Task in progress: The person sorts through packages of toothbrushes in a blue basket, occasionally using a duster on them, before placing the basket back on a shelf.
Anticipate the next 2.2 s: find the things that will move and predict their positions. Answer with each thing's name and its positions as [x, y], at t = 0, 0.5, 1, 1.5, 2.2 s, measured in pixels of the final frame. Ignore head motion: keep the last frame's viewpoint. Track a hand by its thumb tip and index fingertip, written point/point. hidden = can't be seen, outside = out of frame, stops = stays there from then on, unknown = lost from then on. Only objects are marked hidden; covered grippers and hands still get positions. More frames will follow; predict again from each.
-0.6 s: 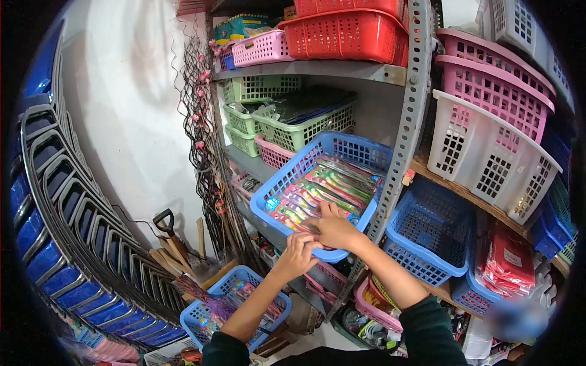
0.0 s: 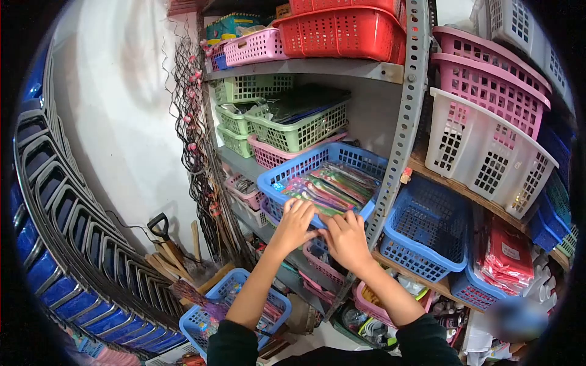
purple and brown feather duster: [203, 302] [203, 302] [203, 302] [211, 309] [227, 305]
left hand: [317, 233]/[315, 212] [328, 229]/[325, 201] [253, 294]/[241, 280] [232, 339]/[226, 336] [242, 337]/[237, 339]
right hand: [324, 231]/[323, 216] [333, 228]/[333, 203] [258, 284]/[253, 271] [252, 330]/[241, 314] [269, 320]/[266, 308]

